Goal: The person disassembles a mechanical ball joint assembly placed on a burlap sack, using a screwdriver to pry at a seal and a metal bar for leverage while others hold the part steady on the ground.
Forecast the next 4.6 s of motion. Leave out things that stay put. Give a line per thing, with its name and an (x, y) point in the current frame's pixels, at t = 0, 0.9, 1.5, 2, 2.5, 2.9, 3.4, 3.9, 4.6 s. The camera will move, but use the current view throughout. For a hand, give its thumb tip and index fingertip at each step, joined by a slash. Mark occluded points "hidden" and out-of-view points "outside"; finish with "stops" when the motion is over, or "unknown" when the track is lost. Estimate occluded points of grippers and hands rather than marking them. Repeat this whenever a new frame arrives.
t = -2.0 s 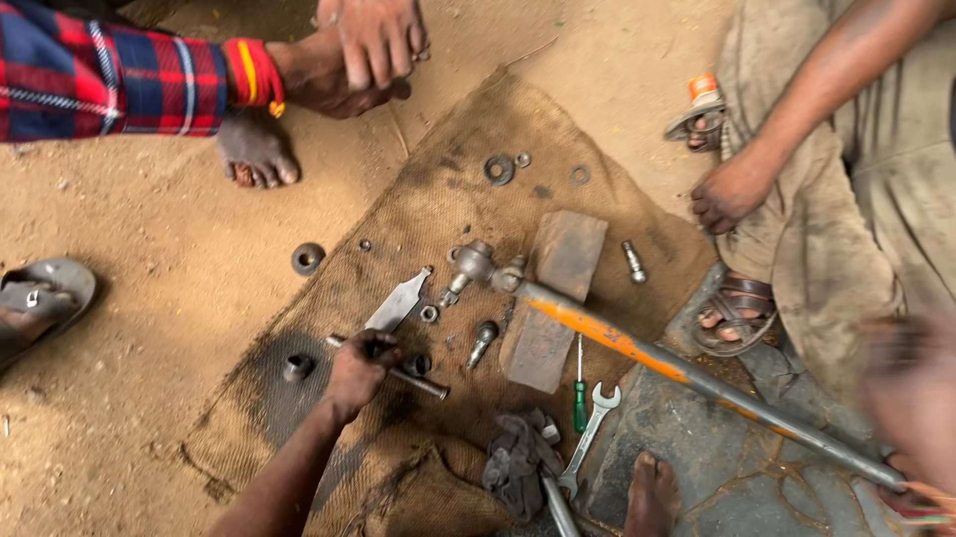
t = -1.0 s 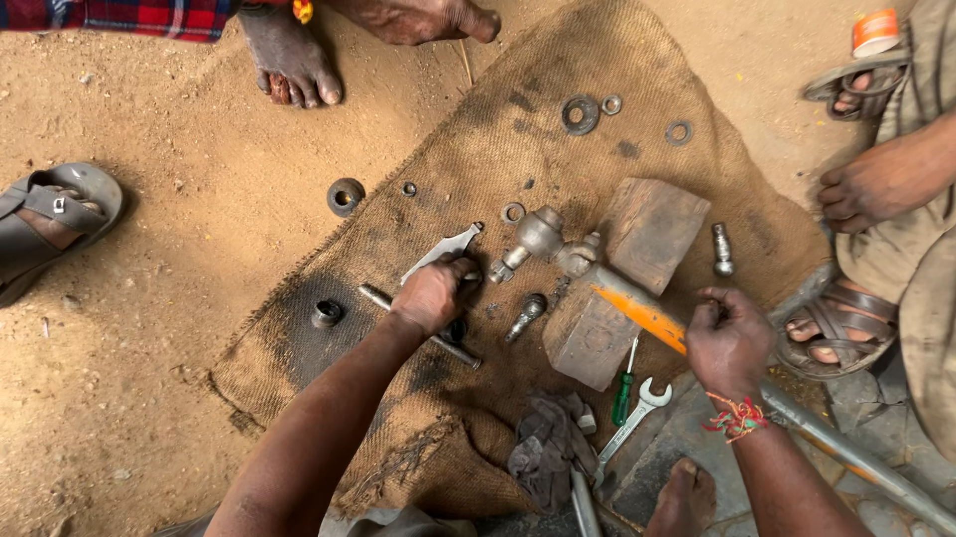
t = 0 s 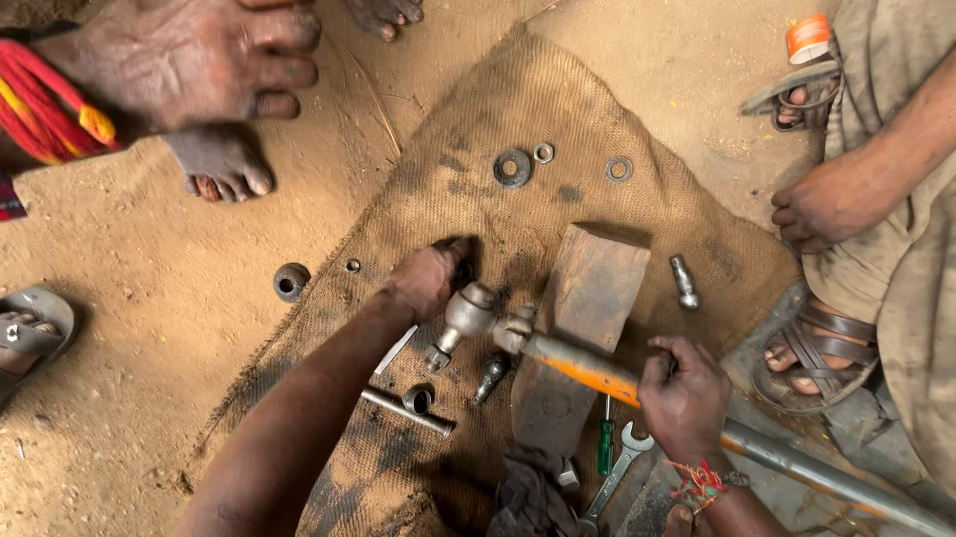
long orange and grey tie rod with ball joint: (695, 415) (683, 405) (698, 408) (695, 408) (702, 417) (702, 417) (702, 417) (707, 433) (699, 427)
dark steel ball stud: (491, 377) (491, 377) (491, 377) (491, 377) (491, 377) (491, 377) (491, 377) (491, 377) (401, 231)
dark metal ring: (460, 248) (477, 173) (491, 110) stops
shiny metal cup washer: hidden (517, 64) (538, 86) stops
thin flat washer: (618, 169) (618, 169) (618, 169) (569, 91) (570, 103) stops
left hand: (442, 252)/(456, 267) (521, 95)/(521, 56) (560, 157)/(576, 140) (541, 134)/(566, 110) (736, 312)/(701, 333) (621, 221)/(612, 198) (453, 155)/(446, 136) (490, 423)/(472, 381) (414, 221)/(408, 250)
right hand: (662, 354)/(657, 342) (653, 348)/(652, 331) (658, 350)/(656, 333) (654, 357)/(657, 335) (687, 356)/(734, 326) (641, 354)/(724, 313) (648, 350)/(677, 313) (669, 367)/(686, 336) (648, 363)/(665, 333)

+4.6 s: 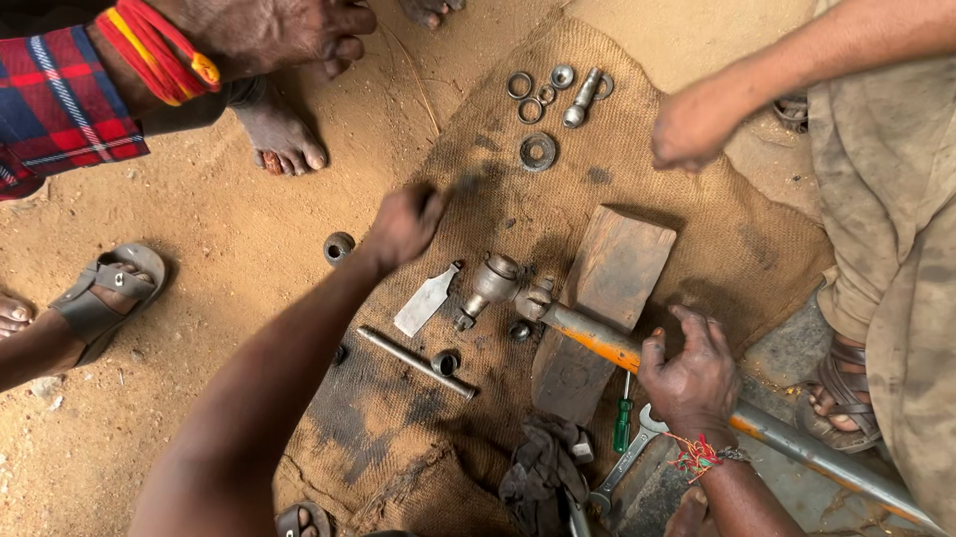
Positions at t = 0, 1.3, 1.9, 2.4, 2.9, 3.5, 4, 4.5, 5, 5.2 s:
long orange and grey tie rod with ball joint: (702, 394) (661, 368) (661, 368) (661, 368) (678, 355) (647, 372) (648, 378) (650, 379) (661, 381) (660, 385)
round dark rubber boot: (339, 248) (339, 248) (339, 248) (339, 248) (339, 248) (339, 248) (336, 260) (448, 156) stops
dark steel ball stud: (433, 194) (521, 104) stops
small dark round cap: (521, 330) hidden hidden hidden (470, 133) stops
tiny metal ring: (389, 232) (389, 232) (389, 232) (389, 232) (389, 232) (389, 232) (389, 232) (401, 231) (414, 231) (438, 209)
left hand: (446, 188)/(439, 217) (489, 341)/(521, 314) (496, 326)/(518, 301) (490, 331)/(500, 295) (470, 136)/(471, 127) (331, 279)/(313, 247) (338, 260)/(324, 250) (380, 242)/(391, 218) (415, 235)/(411, 233) (494, 163)/(494, 162)
right hand: (660, 335)/(679, 309) (602, 137)/(599, 127) (527, 226)/(528, 151) (625, 134)/(597, 133) (578, 369)/(630, 271) (585, 381)/(641, 288) (581, 388)/(635, 291) stops

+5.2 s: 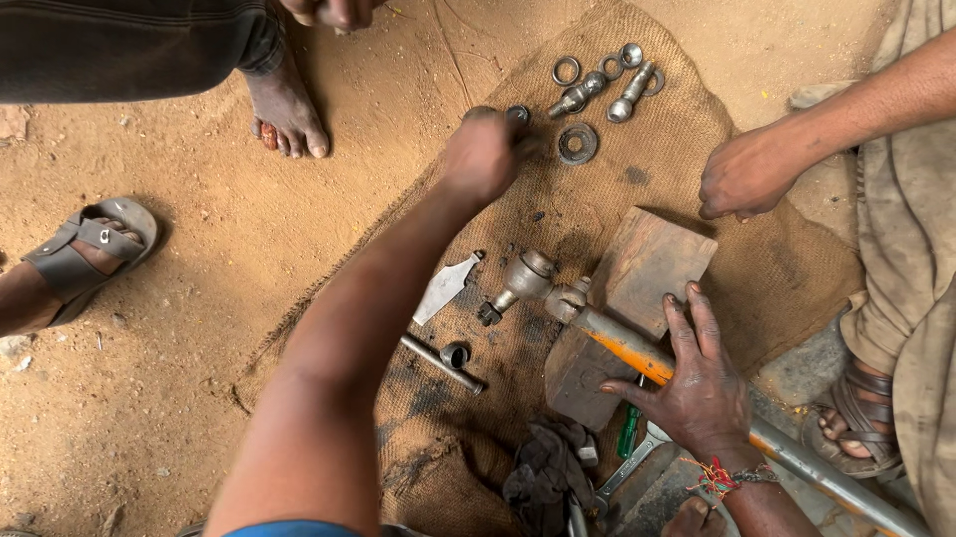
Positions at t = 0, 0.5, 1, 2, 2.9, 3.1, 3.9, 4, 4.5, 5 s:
long orange and grey tie rod with ball joint: (710, 403) (706, 414) (707, 407) (738, 383) (727, 396) (729, 388) (728, 385) (721, 391) outside outside
dark grey rag: (550, 471) (550, 471) (550, 471) (550, 471) (550, 471) (550, 471) (550, 471) (550, 471) (550, 471) (617, 424)
flat bottle-shaped metal plate: (444, 289) (444, 289) (444, 289) (444, 289) (444, 289) (444, 289) (463, 252) (457, 251) (395, 393) (379, 354)
short steel bushing: (332, 346) (332, 346) (332, 346) hidden (452, 240) (561, 78) (582, 144) stops
tiny metal ring: (471, 190) (564, 121) (564, 121) (564, 121) (564, 121) hidden hidden hidden hidden hidden
left hand: (530, 141)/(528, 139) (374, 338)/(381, 307) (447, 385)/(442, 350) (624, 112)/(646, 69) (459, 241)/(461, 234) (544, 104)/(546, 82) (459, 275)/(446, 228) (447, 289)/(435, 229) (395, 358)/(341, 347) (623, 468)/(612, 433)
right hand: (604, 391)/(667, 292) (612, 396)/(676, 303) (617, 396)/(681, 302) (609, 372)/(674, 271) (602, 378)/(666, 276) (601, 370)/(665, 270) (604, 367)/(671, 267) (599, 367)/(667, 269) outside/(553, 452) (662, 413)/(611, 391)

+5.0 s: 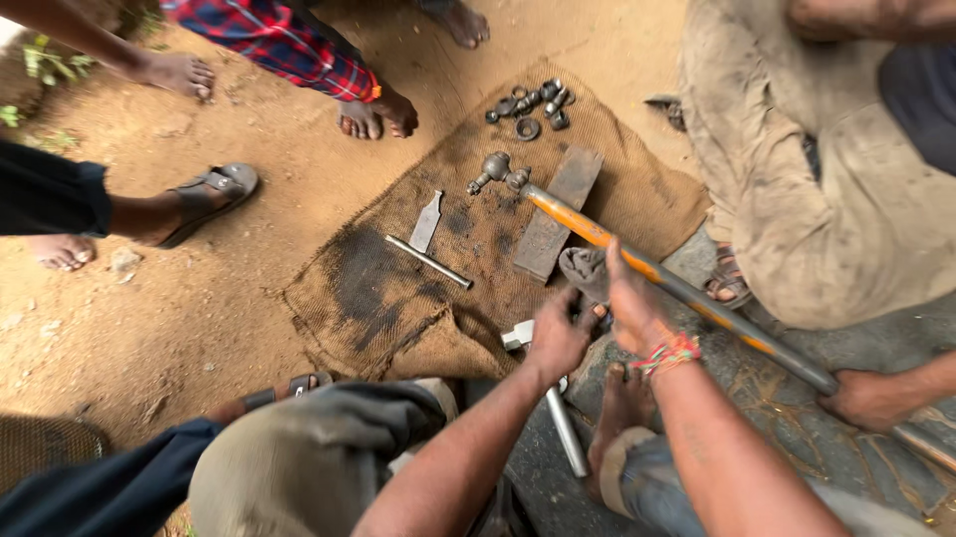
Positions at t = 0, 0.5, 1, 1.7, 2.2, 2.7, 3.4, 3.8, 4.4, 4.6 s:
long orange and grey tie rod with ball joint: (687, 292) (687, 292) (675, 272) (655, 280) (668, 286) (671, 288) (692, 309) (696, 296) (671, 277) (662, 276)
dark grey rag: (587, 274) (526, 258) (595, 320) (595, 320) (595, 320) (595, 320) (595, 320) (595, 320) (574, 380) (577, 351)
left hand: (594, 307)/(585, 286) (469, 201)/(474, 190) (448, 156)/(440, 157) (469, 166)/(497, 178) (484, 180)/(493, 208) (482, 197)/(500, 212) (472, 161)/(492, 178) (526, 192)/(512, 191) (519, 217)/(502, 207) (518, 215)/(500, 200)
right hand: (617, 243)/(582, 255) (527, 260)/(526, 244) (626, 281)/(641, 216) (635, 296)/(654, 279) (645, 310)/(665, 299) (650, 307)/(663, 281) (656, 302)/(664, 291) (643, 300)/(658, 277) (599, 360)/(592, 365) (614, 330)/(629, 316)

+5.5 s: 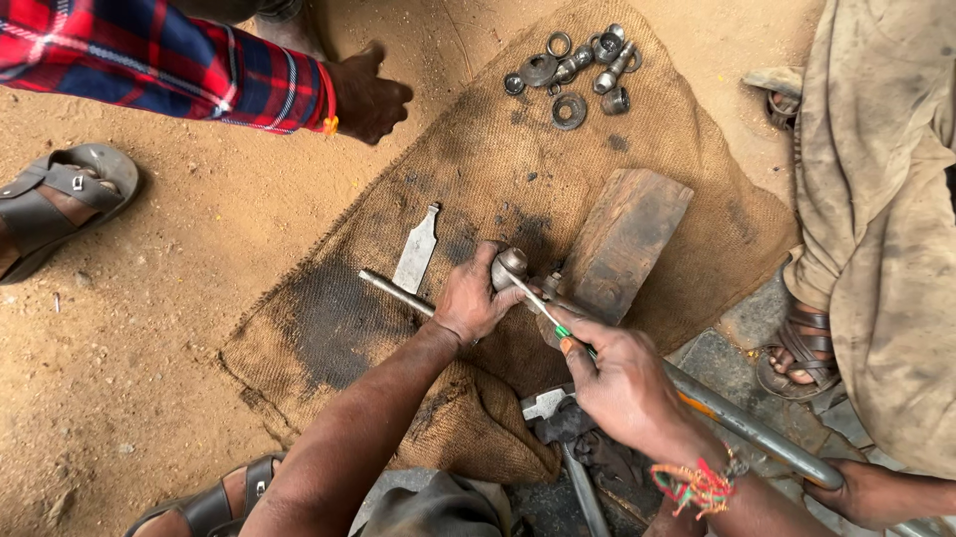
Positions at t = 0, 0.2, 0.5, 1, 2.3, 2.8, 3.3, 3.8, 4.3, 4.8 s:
long orange and grey tie rod with ball joint: (695, 397) (697, 399) (697, 395) (696, 402) (701, 408) (708, 408) (712, 406) (708, 396) (680, 385) (697, 364)
green-handled screwdriver: (556, 324) (554, 327) (517, 293) (532, 333) (534, 335) (525, 340) (521, 333) (646, 303) (666, 357) (691, 341)
left hand: (532, 291)/(504, 251) (534, 291)/(507, 250) (535, 283)/(506, 252) (542, 291)/(508, 261) (545, 285)/(513, 257) (542, 279)/(513, 253) (539, 273)/(514, 249) (537, 270)/(504, 238) (492, 250)/(506, 265) (488, 221)/(501, 216)
right hand: (570, 359)/(558, 325) (562, 341)/(547, 300) (525, 302)/(519, 268) (548, 357)/(543, 313) (545, 330)/(538, 309) (531, 329)/(531, 299) (518, 326)/(524, 297) (606, 312)/(634, 318) (654, 406)/(669, 365) (659, 370)/(700, 357)

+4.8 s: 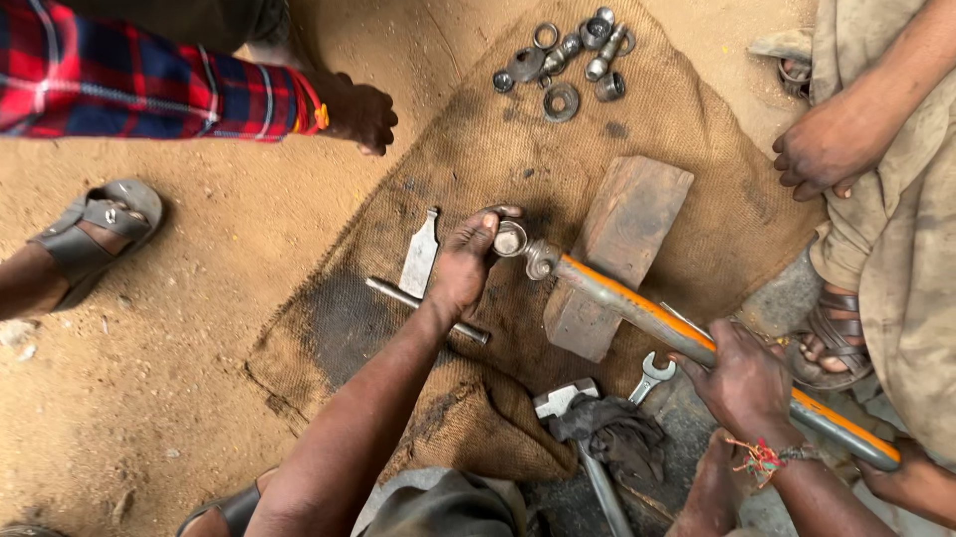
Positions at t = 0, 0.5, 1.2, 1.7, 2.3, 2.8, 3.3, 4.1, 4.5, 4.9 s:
long orange and grey tie rod with ball joint: (710, 354) (716, 356) (681, 334) (671, 325) (681, 325) (702, 340) (709, 355) (658, 341) (656, 339) (664, 339)
green-handled screwdriver: (702, 331) (665, 338) (582, 216) (599, 229) (585, 227) (585, 247) (573, 306) (546, 308) (543, 317) (514, 302)
left hand: (492, 223)/(505, 218) (502, 230)/(519, 216) (516, 262)/(517, 226) (511, 265)/(510, 217) (506, 259)/(512, 221) (507, 250)/(513, 229) (486, 237)/(504, 231) (511, 274)/(505, 216) (511, 267)/(505, 223) (507, 256)/(510, 225)
right hand: (672, 361)/(714, 346) (664, 358)/(664, 315) (597, 224)/(570, 210) (621, 235)/(591, 217) (607, 249)/(584, 221) (591, 271)/(586, 249) (583, 322)/(568, 283) (544, 322)/(533, 302) (537, 321)/(525, 303) (501, 309)/(501, 289)

